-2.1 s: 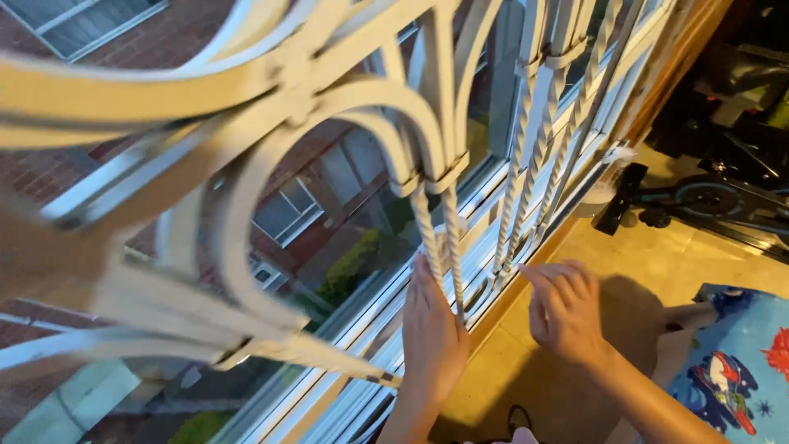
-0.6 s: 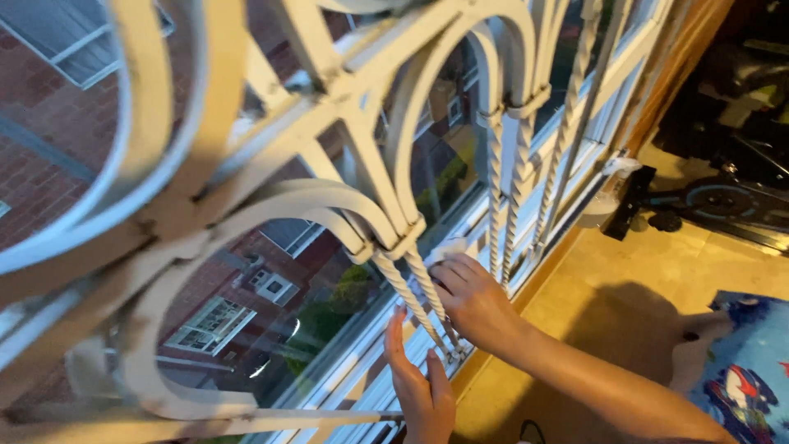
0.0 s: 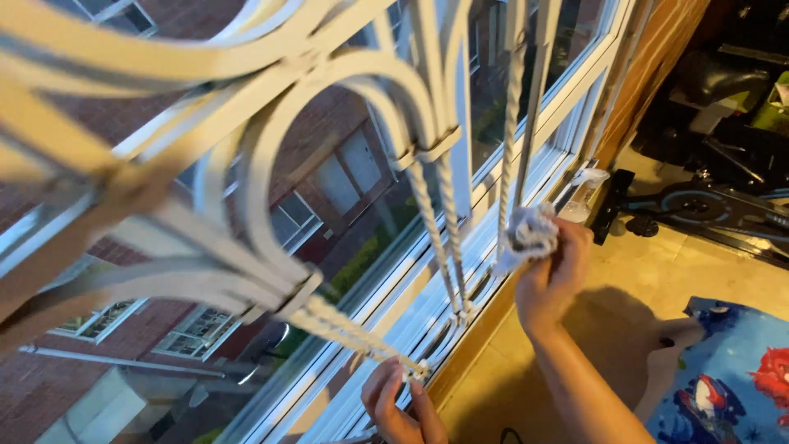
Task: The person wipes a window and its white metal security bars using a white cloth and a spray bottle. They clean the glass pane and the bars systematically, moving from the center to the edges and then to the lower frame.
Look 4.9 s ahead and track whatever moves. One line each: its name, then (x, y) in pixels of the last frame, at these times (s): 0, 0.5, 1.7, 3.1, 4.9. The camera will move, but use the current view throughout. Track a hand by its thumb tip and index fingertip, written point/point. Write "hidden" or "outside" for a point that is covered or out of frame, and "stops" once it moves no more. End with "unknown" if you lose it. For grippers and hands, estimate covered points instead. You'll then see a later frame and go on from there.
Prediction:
white cloth: (528, 236) (488, 192) (487, 204) (467, 79) (581, 73)
white metal security grille: (308, 185) (326, 149) (353, 138) (366, 128) (437, 165)
left hand: (414, 383)/(400, 372) (453, 340)/(460, 331) (479, 313)/(487, 307) (474, 288)/(483, 298) (526, 166)/(491, 180)
right hand: (548, 248)/(545, 226) (469, 225)/(485, 200) (483, 229)/(486, 213) (467, 76)/(468, 87) (572, 89)/(575, 76)

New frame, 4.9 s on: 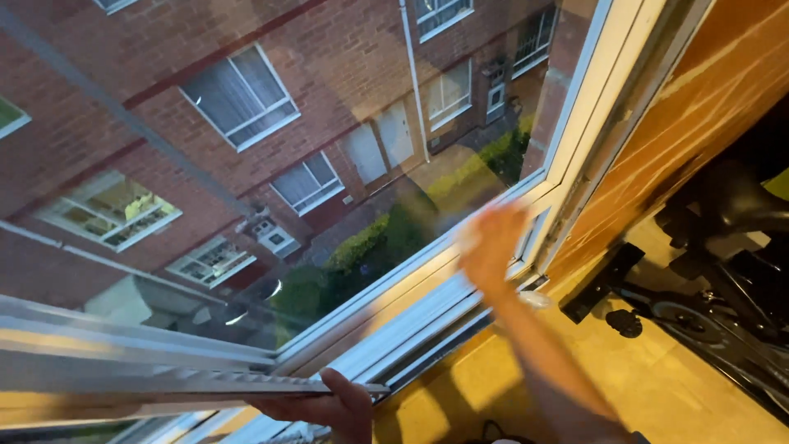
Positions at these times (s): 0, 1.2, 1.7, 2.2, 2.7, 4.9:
white cloth: (483, 224) (364, 305) (425, 283) (409, 299) (454, 257) (276, 281)
white metal security grille: (148, 388) outside outside outside outside outside
left hand: (326, 369)/(255, 393) (330, 383)/(300, 383) (332, 380)/(301, 380) (320, 388)/(294, 388) (320, 389)/(294, 389) (331, 379)/(300, 367)
right hand: (461, 247)/(481, 223) (359, 360)/(335, 358) (408, 323)/(389, 311) (399, 326)/(391, 298) (445, 262)/(478, 245) (271, 336)/(205, 372)

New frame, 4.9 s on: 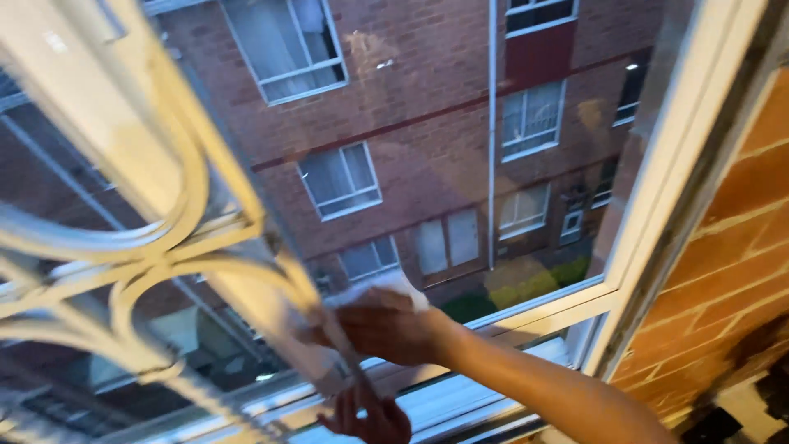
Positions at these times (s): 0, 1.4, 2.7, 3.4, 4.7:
white cloth: (376, 294) (341, 320) (470, 342) (432, 374) (412, 370)
white metal security grille: (148, 321) (58, 369) (67, 424) (70, 436) (97, 413)
left hand: (383, 400)/(360, 384) (386, 399)/(319, 412) (388, 395)/(324, 416) (394, 395)/(335, 409) (391, 395)/(336, 414)
right hand: (360, 334)/(316, 340) (334, 356)/(290, 371) (441, 383)/(433, 360) (421, 389)/(411, 371) (397, 394)/(368, 381)

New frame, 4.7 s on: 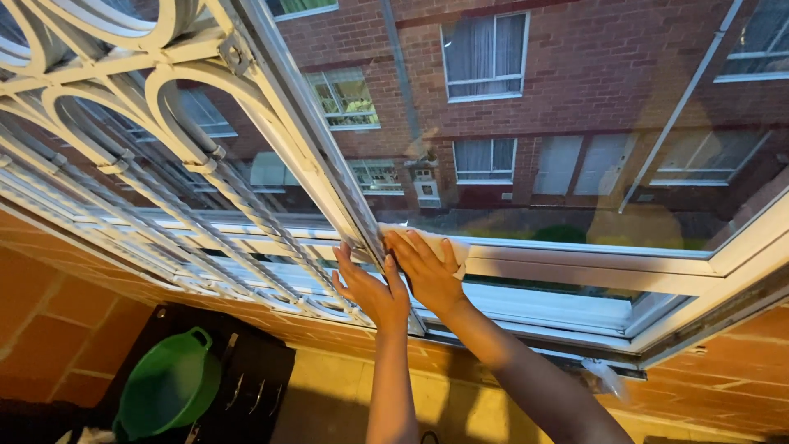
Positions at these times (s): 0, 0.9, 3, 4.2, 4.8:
white cloth: (428, 248) (494, 250) (581, 45) (409, 190) outside
white metal security grille: (160, 166) (166, 166) (118, 104) (107, 116) (127, 99)
left hand: (391, 255)/(338, 247) (386, 257)/(344, 243) (370, 228)/(317, 212) (367, 230)/(317, 214) (363, 226)/(318, 214)
right hand: (406, 261)/(384, 240) (466, 253)/(471, 244) (510, 113)/(492, 87) (378, 205)/(369, 209) outside

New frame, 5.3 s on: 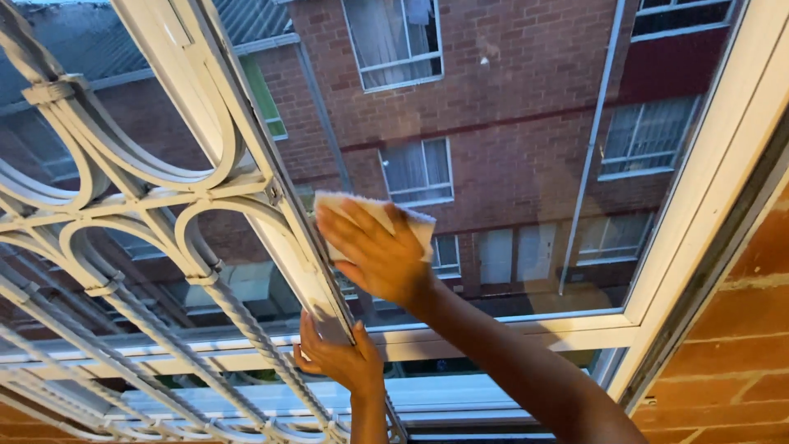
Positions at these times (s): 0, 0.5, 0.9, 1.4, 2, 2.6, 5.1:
white cloth: (374, 227) (610, 226) (400, 250) (406, 306) (586, 322) (378, 213) outside
white metal security grille: (148, 234) (169, 246) (140, 252) (157, 269) (217, 277) (166, 271) hidden
left hand: (357, 326)/(310, 318) (355, 326)/(311, 318) (357, 331)/(311, 321) (370, 332)/(317, 326) (360, 337)/(324, 328) (358, 335)/(321, 337) unknown
right hand: (330, 256)/(319, 218) (549, 238)/(603, 197) (362, 273)/(358, 241) (385, 319)/(373, 296) (544, 337)/(560, 314) (351, 209)/(344, 204) (273, 13)/outside

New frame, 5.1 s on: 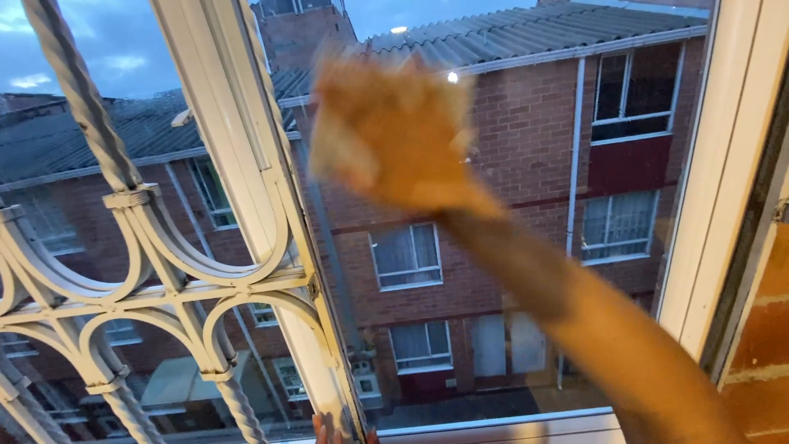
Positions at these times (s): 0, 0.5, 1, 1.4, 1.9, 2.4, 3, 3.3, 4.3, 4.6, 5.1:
white cloth: (388, 117) (654, 188) (369, 257) (590, 253) (414, 336) (590, 363) (632, 430) outside outside outside outside
white metal security grille: hidden hidden (173, 293) (167, 302) (171, 311) (247, 354) outside stops
right hand: (331, 146)/(334, 79) (593, 177)/(664, 130) (317, 292)/(302, 260) (530, 262)/(572, 217) (366, 334)/(373, 320) (546, 386)/(549, 352) outside/(595, 413) outside/(549, 435) outside outside outside

